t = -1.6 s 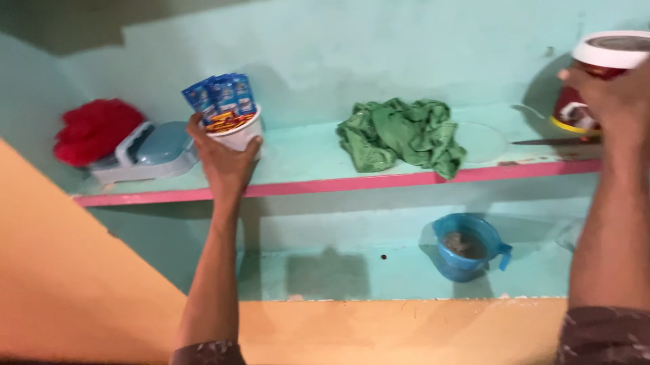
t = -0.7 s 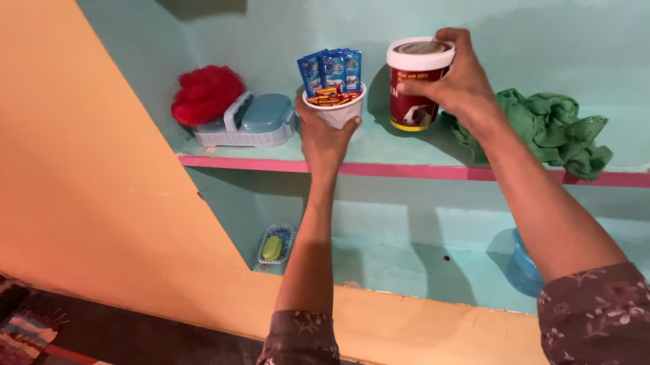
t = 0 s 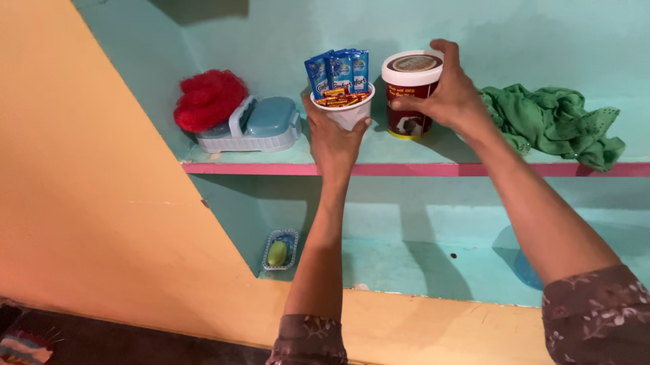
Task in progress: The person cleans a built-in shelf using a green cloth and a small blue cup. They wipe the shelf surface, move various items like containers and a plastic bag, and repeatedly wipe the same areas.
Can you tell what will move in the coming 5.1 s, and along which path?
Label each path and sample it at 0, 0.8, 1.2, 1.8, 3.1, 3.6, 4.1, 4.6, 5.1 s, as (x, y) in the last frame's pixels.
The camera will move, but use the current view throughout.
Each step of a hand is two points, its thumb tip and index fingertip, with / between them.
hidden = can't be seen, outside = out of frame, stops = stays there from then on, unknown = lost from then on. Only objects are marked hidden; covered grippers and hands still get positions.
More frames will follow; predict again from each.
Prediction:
green cloth: (550, 124) (550, 124) (550, 124) (550, 124) (528, 122) (504, 125) (537, 127) (529, 134) (529, 134)
clear plastic lid: hidden hidden hidden hidden outside outside (468, 65) (324, 176) (318, 170)
left hand: (370, 122)/(310, 93) (372, 123)/(306, 92) (371, 123)/(304, 91) (373, 122)/(309, 92) (637, 185)/outside outside (445, 108)/(443, 98) (299, 197)/(303, 190) (296, 194)/(304, 183)
right hand: (402, 103)/(436, 51) (429, 81)/(441, 60) (421, 86)/(409, 65) (432, 82)/(434, 69) (473, 144)/(477, 117) (481, 143)/(482, 124) (500, 127)/(506, 111) (384, 134)/(380, 118) (352, 117)/(352, 107)

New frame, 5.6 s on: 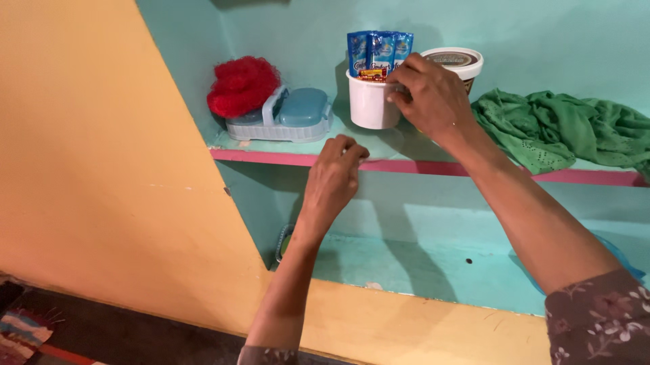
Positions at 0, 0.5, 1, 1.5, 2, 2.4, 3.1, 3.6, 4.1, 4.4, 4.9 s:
white cup filled with sachets: (374, 89) (380, 103) (390, 100) stops
maroon tub with white lid: (457, 77) (457, 77) (457, 77) (445, 92) (451, 94) stops
green cloth: (561, 130) (561, 130) (561, 130) (561, 130) (561, 130) (601, 141) (598, 139) (604, 137) (647, 132) outside outside
clear plastic lid: (370, 148) (383, 136) (385, 137) stops
left hand: (355, 160)/(363, 155) (369, 142)/(361, 135) (369, 140)/(364, 137) (369, 140)/(366, 131) (369, 140)/(365, 136) (367, 140)/(365, 136) (498, 158)/(495, 137) outside outside outside outside
right hand: (391, 98)/(392, 84) (400, 111)/(402, 101) (427, 119)/(424, 111) (455, 102)/(461, 71) (458, 107)/(465, 69) (495, 130)/(505, 115) (533, 144)/(534, 126) (540, 145)/(531, 129) (587, 142)/(575, 129) outside outside

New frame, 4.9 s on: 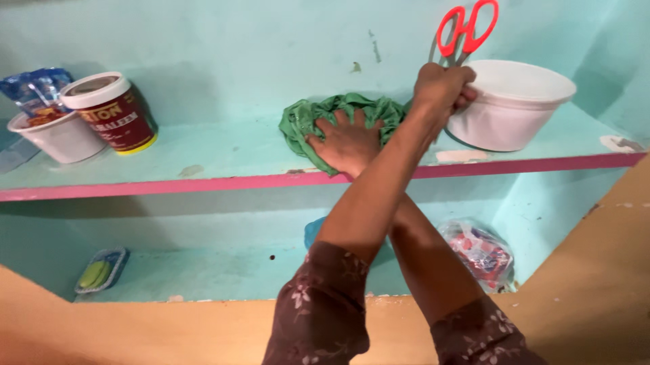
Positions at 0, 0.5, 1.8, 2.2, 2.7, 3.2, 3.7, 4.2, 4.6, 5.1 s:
green cloth: (343, 124) (341, 129) hidden (304, 157) (297, 135) (273, 238) (238, 272) (186, 278) (272, 267) (271, 260)
red-handled scissors: (457, 53) (385, 22) (97, 127) (116, 135) (117, 133) (198, 211) (122, 267) (130, 288) (203, 282) (268, 269)
white lidded plastic container: (508, 104) (465, 71) (202, 130) (192, 141) stops
left hand: (472, 72)/(470, 82) (413, 29)/(415, 45) (132, 125)/(141, 124) (146, 144)/(149, 135) (150, 146)/(149, 130) (209, 214)/(208, 204) (142, 272)/(146, 265) (134, 305)/(141, 296) (203, 293)/(203, 286) (267, 280)/(268, 268)
right hand: (309, 139)/(320, 125) (328, 149)/(321, 129) unknown

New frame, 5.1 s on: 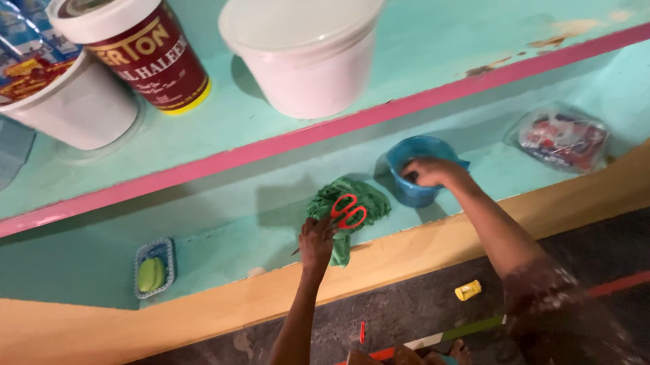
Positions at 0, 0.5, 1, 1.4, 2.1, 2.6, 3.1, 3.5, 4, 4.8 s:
red-handled scissors: (337, 220) (353, 225) stops
small grey rag: (414, 180) (417, 181) (414, 172) (416, 162) (415, 147) (414, 151) (413, 155) (463, 158) outside outside
left hand: (333, 231)/(331, 218) (347, 233)/(344, 214) (351, 241)/(344, 212) (351, 242)/(343, 212) (353, 244)/(344, 213) (353, 244)/(345, 213) (351, 242)/(344, 212) (434, 171)/(420, 157) (476, 9)/outside (346, 70)/(225, 43)
right hand: (416, 182)/(403, 178) (396, 179)/(398, 182) (402, 168)/(401, 165) (405, 165)/(404, 156) (409, 144)/(411, 148) (417, 137)/(414, 156) (421, 144)/(413, 141) (449, 144)/(453, 139) outside (541, 13)/outside

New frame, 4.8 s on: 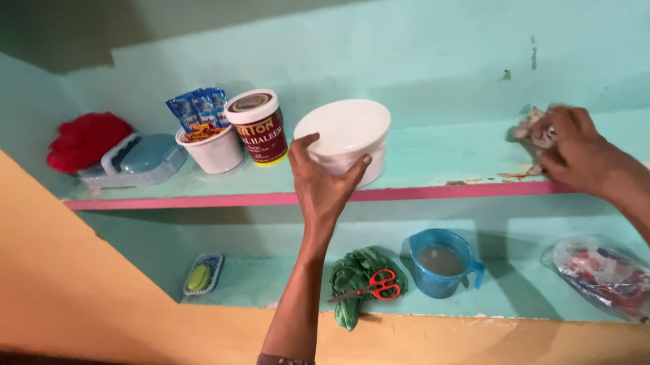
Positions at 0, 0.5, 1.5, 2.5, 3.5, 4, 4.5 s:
white lidded plastic container: (344, 142) (287, 119) (336, 135) (354, 129) stops
small grey rag: (534, 128) (522, 127) (501, 126) (612, 141) outside outside hidden
left hand: (366, 158)/(310, 135) (308, 150)/(247, 126) (361, 150)/(309, 122) (486, 143)/(465, 100) (521, 131)/(507, 106) (519, 127)/(507, 99) (514, 116)/(504, 94)
right hand: (527, 151)/(530, 132) (321, 171)/(315, 149) (463, 156)/(464, 145) (614, 120)/(607, 119) outside outside (547, 164)/(552, 165)

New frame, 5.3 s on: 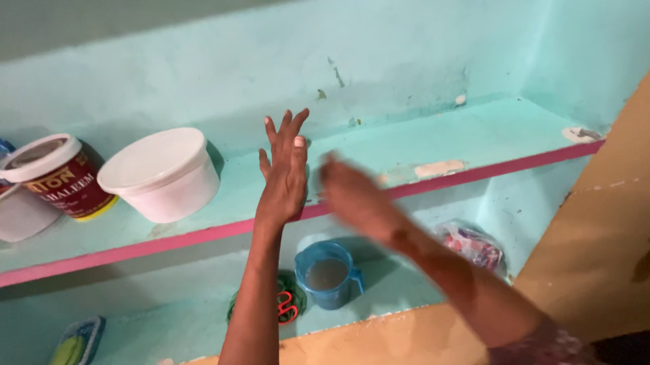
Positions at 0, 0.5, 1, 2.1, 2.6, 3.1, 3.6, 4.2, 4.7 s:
green cloth: (286, 292) (286, 292) (286, 292) (286, 292) (286, 292) (286, 292) (268, 296) (228, 233) (264, 185)
red-handled scissors: (284, 308) (284, 308) (284, 308) (284, 308) (284, 308) (284, 308) (234, 328) (44, 220) (49, 146)
small grey rag: hidden hidden hidden (389, 264) (343, 269) (298, 273) stops
left hand: (294, 141)/(301, 114) (283, 144)/(288, 120) (292, 148)/(291, 125) (291, 141)/(296, 122) (214, 294)/(215, 282) (261, 323)/(261, 309) (223, 331)/(221, 330) (83, 246)/(73, 254) (85, 166)/(76, 177)
right hand: (340, 189)/(338, 177) (345, 146)/(343, 142) (512, 108)/(523, 114) (404, 257)/(394, 257) (319, 251)/(319, 245) (278, 284)/(277, 280) (252, 303)/(258, 277) (257, 252)/(257, 215) (233, 178)/(236, 153)

